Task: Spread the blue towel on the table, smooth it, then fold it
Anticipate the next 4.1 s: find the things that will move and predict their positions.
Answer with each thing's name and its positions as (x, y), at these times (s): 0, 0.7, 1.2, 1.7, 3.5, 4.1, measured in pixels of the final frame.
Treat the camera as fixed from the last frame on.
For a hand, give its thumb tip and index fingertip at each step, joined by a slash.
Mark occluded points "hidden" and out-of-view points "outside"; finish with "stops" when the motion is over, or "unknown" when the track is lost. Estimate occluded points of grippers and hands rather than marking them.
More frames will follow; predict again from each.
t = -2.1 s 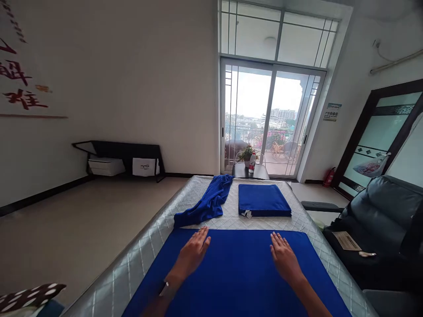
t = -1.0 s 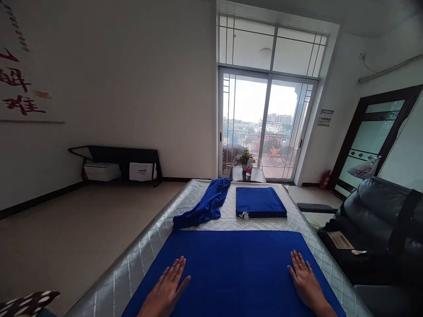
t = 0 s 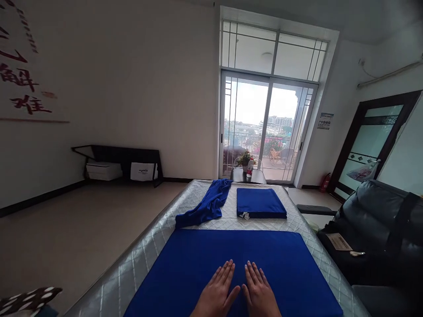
blue towel: (238, 273) (236, 272) (236, 273) (237, 273) (236, 264) (236, 265)
right hand: (243, 287)/(242, 267) (283, 294)/(285, 276) (316, 307)/(310, 289) (258, 280)/(260, 263) (292, 277)/(290, 265) (239, 267)/(240, 253)

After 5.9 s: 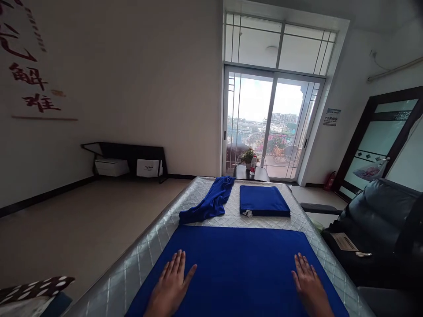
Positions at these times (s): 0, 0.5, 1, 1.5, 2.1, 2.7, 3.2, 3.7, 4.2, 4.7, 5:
left hand: (201, 271)/(200, 254) (249, 290)/(246, 262) (185, 294)/(193, 275) (171, 290)/(178, 267) (245, 272)/(244, 252) (226, 266)/(223, 248) (155, 281)/(172, 265) (199, 257)/(201, 240) (246, 261)/(244, 244) (193, 260)/(201, 249) (162, 267)/(177, 258)
right hand: (294, 274)/(293, 259) (243, 278)/(245, 261) (299, 287)/(300, 269) (306, 284)/(306, 268) (242, 266)/(243, 251) (259, 266)/(263, 250) (312, 273)/(314, 260) (279, 258)/(280, 245) (244, 251)/(246, 238) (284, 257)/(287, 244) (310, 265)/(310, 253)

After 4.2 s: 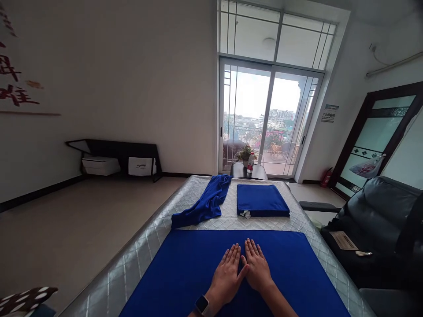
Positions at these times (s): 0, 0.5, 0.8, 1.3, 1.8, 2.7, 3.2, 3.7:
left hand: (245, 268)/(242, 249) (186, 268)/(196, 255) (151, 279)/(169, 267) (240, 246)/(237, 232) (245, 245)/(243, 233) (180, 243)/(182, 229) unknown
right hand: (242, 257)/(244, 243) (285, 261)/(287, 247) (311, 269)/(311, 255) (249, 244)/(249, 233) (243, 242)/(242, 232) (297, 244)/(299, 234) stops

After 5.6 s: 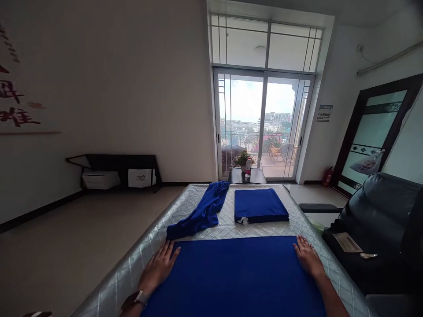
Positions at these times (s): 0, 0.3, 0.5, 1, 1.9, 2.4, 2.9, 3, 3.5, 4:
blue towel: (235, 277) (236, 277) (237, 276) (234, 268) (235, 276) (237, 280) (237, 282) (235, 280) (233, 286) (232, 277)
right hand: (296, 248)/(297, 238) (292, 246)/(292, 235) (270, 248)/(269, 236) (240, 256)/(239, 242) (296, 250)/(296, 240) (298, 250)/(300, 239) (297, 249)/(300, 239) (298, 249)/(300, 239) (260, 256)/(261, 243) (238, 264)/(239, 250)

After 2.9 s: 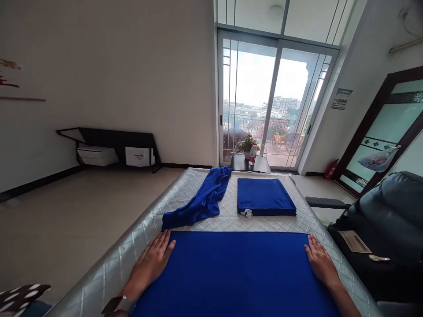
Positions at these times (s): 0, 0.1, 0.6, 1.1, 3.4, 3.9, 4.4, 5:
blue towel: (238, 276) (237, 278) (236, 287) (236, 278) (237, 288) (234, 286) (235, 294) (236, 278)
right hand: (307, 249)/(308, 237) (307, 249)/(309, 237) (268, 258)/(268, 242) (243, 266)/(244, 247) outside/(279, 288) outside/(325, 292) (298, 285)/(294, 262) (242, 253)/(242, 236)

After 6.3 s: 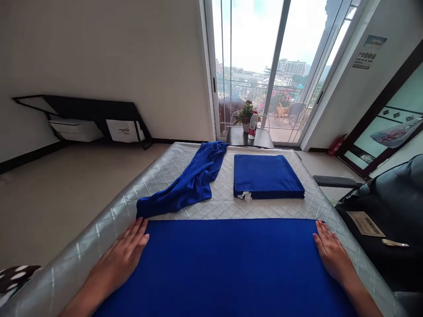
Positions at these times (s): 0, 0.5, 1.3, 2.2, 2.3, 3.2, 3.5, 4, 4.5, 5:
blue towel: (233, 269) (229, 272) outside (233, 273) (233, 270) (236, 288) (232, 287) (233, 287) (234, 271) (232, 260)
left hand: (144, 240)/(145, 220) (140, 238)/(144, 218) (166, 278)/(169, 240) (240, 245)/(244, 222) (241, 241)/(243, 219) (242, 248)/(243, 228) (242, 248)/(243, 228) (201, 247)/(203, 227) (142, 243)/(147, 223) (141, 241)/(141, 219)
right hand: (316, 239)/(317, 223) (315, 238)/(317, 222) (302, 276)/(301, 236) (240, 244)/(239, 223) (240, 240)/(239, 219) (241, 251)/(241, 228) (241, 253)/(242, 230) (269, 250)/(271, 229) (319, 243)/(318, 226) (316, 241)/(317, 223)

